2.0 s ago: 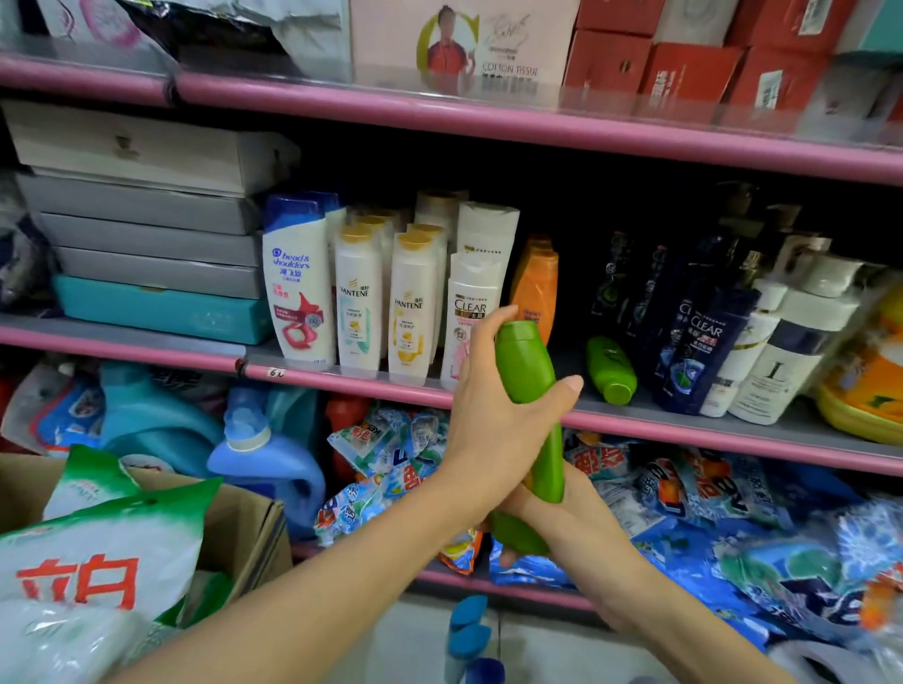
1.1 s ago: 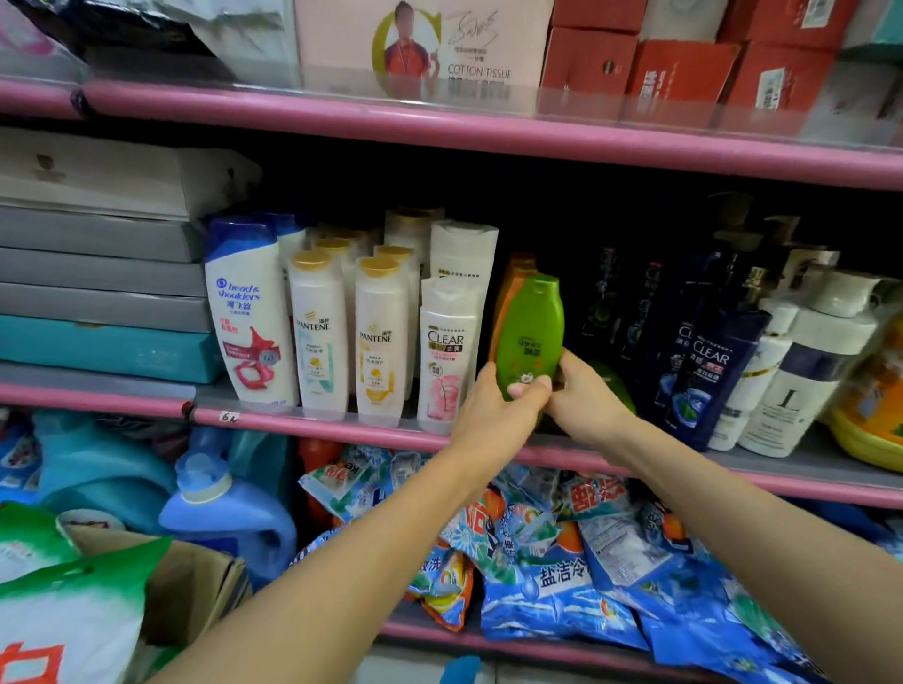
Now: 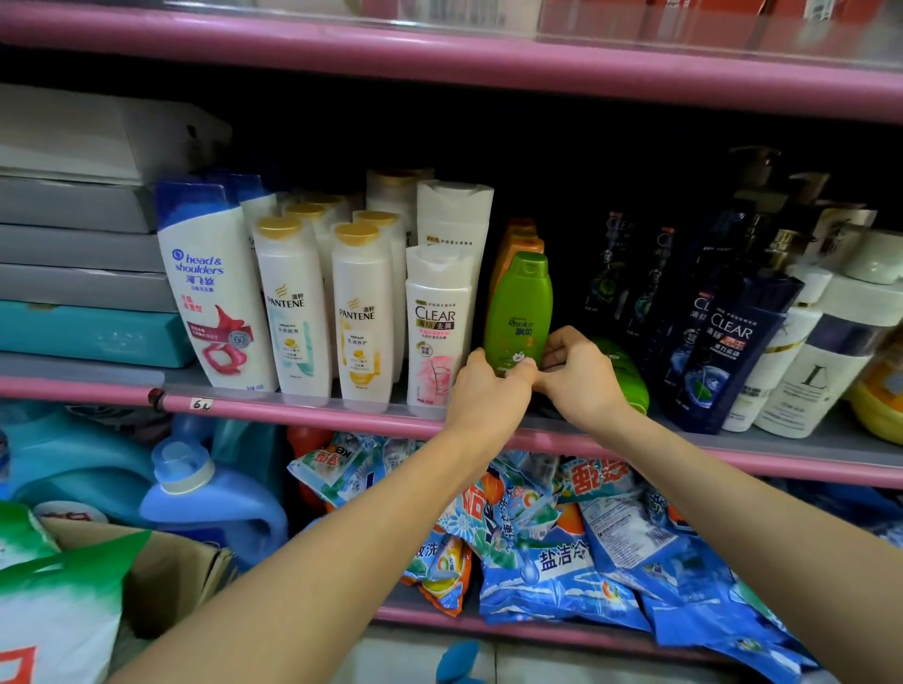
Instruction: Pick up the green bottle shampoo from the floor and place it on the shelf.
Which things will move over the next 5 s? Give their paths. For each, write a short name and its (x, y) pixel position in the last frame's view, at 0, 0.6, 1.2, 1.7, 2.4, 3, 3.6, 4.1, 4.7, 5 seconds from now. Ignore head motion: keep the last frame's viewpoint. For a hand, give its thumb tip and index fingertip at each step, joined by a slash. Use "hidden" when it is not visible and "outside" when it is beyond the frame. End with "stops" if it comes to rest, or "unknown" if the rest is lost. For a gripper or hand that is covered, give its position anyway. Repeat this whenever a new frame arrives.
green shampoo bottle: (518, 316) (527, 347) stops
green shampoo bottle: (624, 372) (616, 375) (629, 356) (656, 363) (545, 539) (565, 553) (573, 345) (524, 337) (517, 342) (518, 342)
left hand: (531, 357)/(506, 349) (518, 416)/(510, 374) (551, 433)/(544, 391) (622, 433)/(538, 335) (606, 581)/(582, 525) (619, 601)/(593, 553) (518, 418)/(512, 360) (490, 404)/(522, 354) (497, 415)/(523, 362) (500, 412)/(521, 364)
right hand: (511, 370)/(533, 351) (603, 404)/(595, 372) (648, 297)/(644, 273) (685, 254)/(702, 267) (599, 314)/(566, 378) (616, 357)/(564, 415) (557, 363)/(569, 335) (515, 346)/(527, 326) (517, 378)/(535, 366) (519, 377)/(535, 365)

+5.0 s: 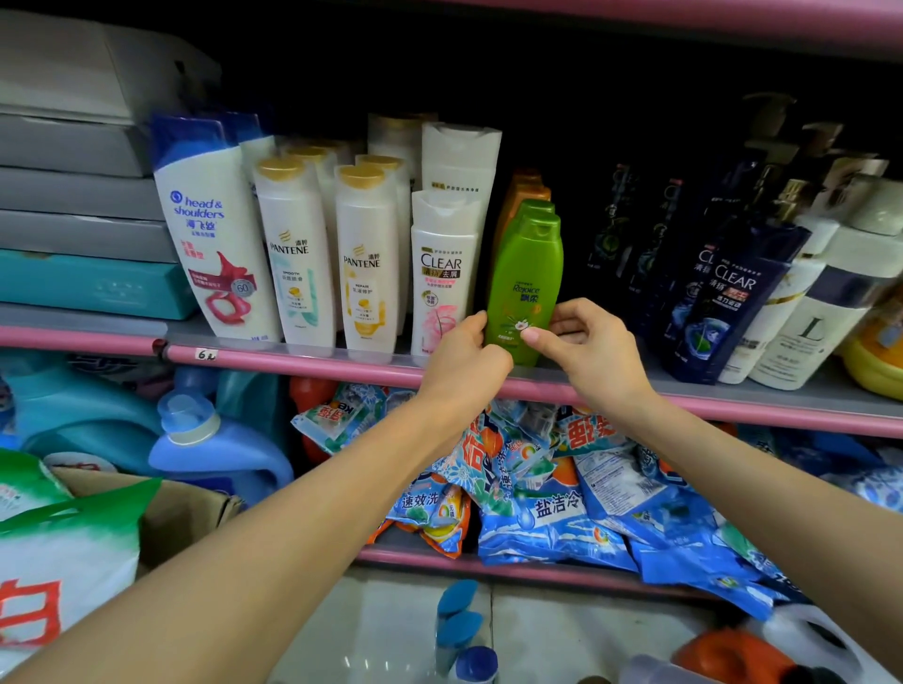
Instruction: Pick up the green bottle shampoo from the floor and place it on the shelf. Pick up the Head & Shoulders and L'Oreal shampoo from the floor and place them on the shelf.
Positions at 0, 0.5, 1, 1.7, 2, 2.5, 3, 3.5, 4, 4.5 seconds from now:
small white Head & Shoulders bottle with blue cap: (474, 667) (474, 667) (474, 667) (475, 678) (447, 676) outside outside (440, 530) (495, 370) (473, 353)
light blue L'Oreal shampoo bottle: (454, 639) (454, 639) (454, 639) (454, 639) (454, 639) (453, 638) (469, 664) (553, 533) (653, 274) (606, 298)
left hand: (504, 360)/(526, 312) (497, 366)/(494, 316) (449, 554)/(462, 539) (451, 661)/(447, 614) outside/(437, 642) outside/(406, 680) outside/(402, 674) (479, 521)/(463, 510) (553, 360)/(518, 342) (533, 340)/(495, 321)
right hand: (523, 327)/(539, 317) (555, 336)/(557, 325) (498, 526)/(491, 512) (479, 674)/(477, 645) (450, 664)/(446, 634) (467, 651)/(456, 605) (467, 654)/(474, 626) (559, 491)/(575, 477) (676, 214)/(686, 200) (614, 257)/(607, 198)

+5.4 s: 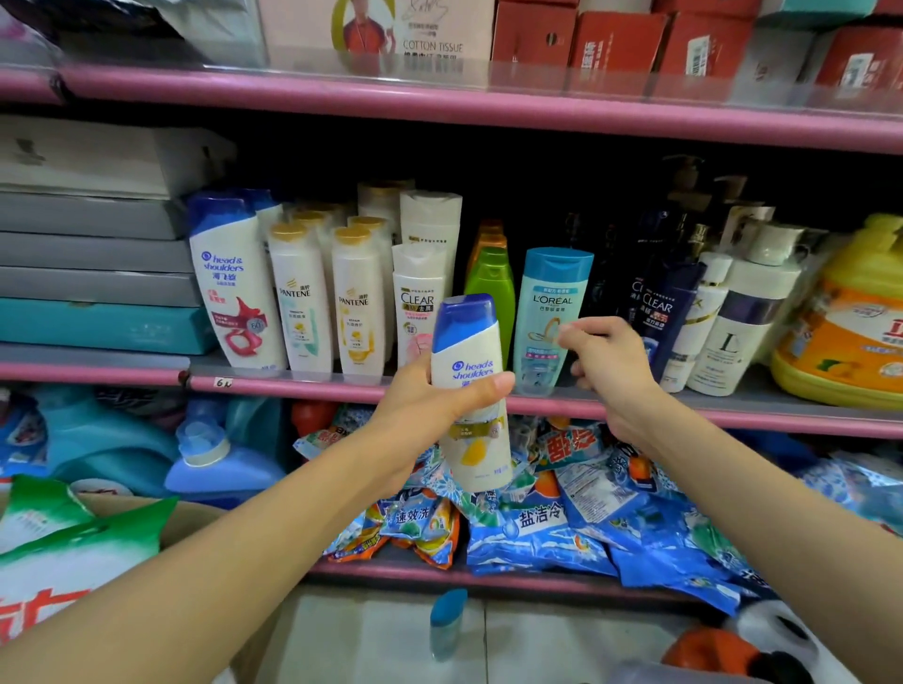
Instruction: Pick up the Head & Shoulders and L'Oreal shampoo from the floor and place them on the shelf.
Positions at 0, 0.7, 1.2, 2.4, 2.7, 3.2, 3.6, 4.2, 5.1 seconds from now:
small white Head & Shoulders bottle with blue cap: (471, 394) (502, 449) (523, 430) (593, 334) (591, 330) (595, 330) (598, 328) (602, 342) (602, 342)
light blue L'Oreal shampoo bottle: (547, 322) (551, 310) (551, 310) (544, 310) (543, 303) (536, 330) stops
light blue L'Oreal shampoo bottle: (447, 623) (447, 623) (447, 623) (447, 623) (447, 623) (447, 623) (447, 623) (447, 623) (432, 611)
left hand: (516, 381)/(493, 368) (560, 443)/(540, 412) (551, 412)/(552, 388) (550, 278)/(564, 226) (545, 269)/(560, 218) (595, 262)/(629, 242) (601, 273)/(632, 241) (444, 555)/(450, 547) (443, 616)/(430, 577)
right hand: (558, 324)/(567, 325) (516, 357)/(497, 376) (521, 470)/(521, 419) (579, 357)/(589, 336) (581, 356)/(584, 337) (583, 357)/(587, 341) (594, 353)/(612, 337) (474, 568)/(474, 550) (424, 580)/(436, 566)

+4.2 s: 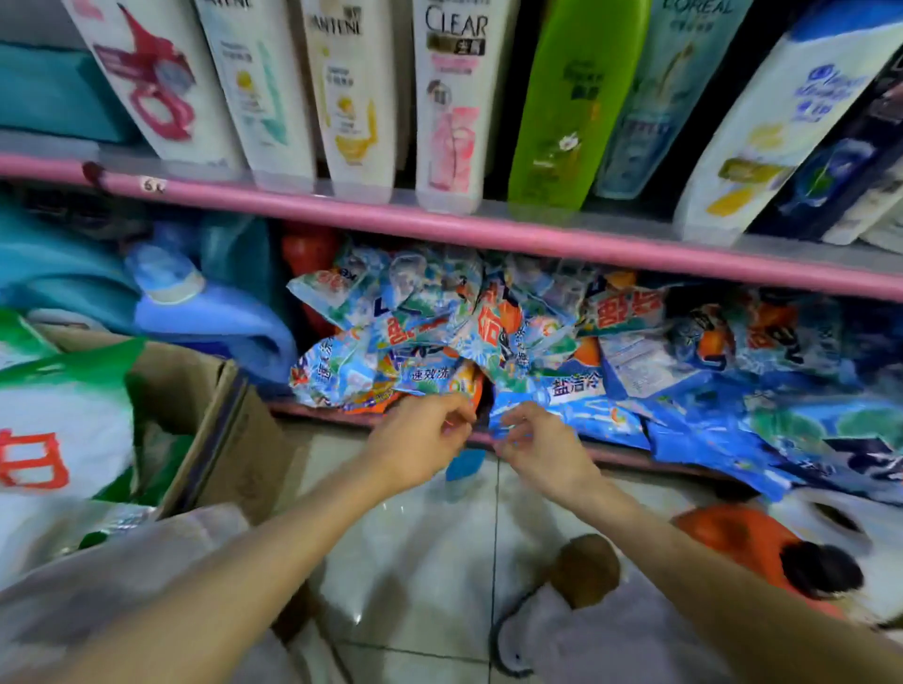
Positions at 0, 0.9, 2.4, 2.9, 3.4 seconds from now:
light blue L'Oreal shampoo bottle: (464, 472) (446, 476) (768, 22) (699, 75) (695, 66)
left hand: (466, 429)/(474, 420) (460, 485)/(448, 445) (703, 227)/(670, 131) (716, 187)/(687, 128) (724, 161)/(643, 104)
right hand: (500, 443)/(500, 424) (441, 451)/(455, 436) outside outside outside

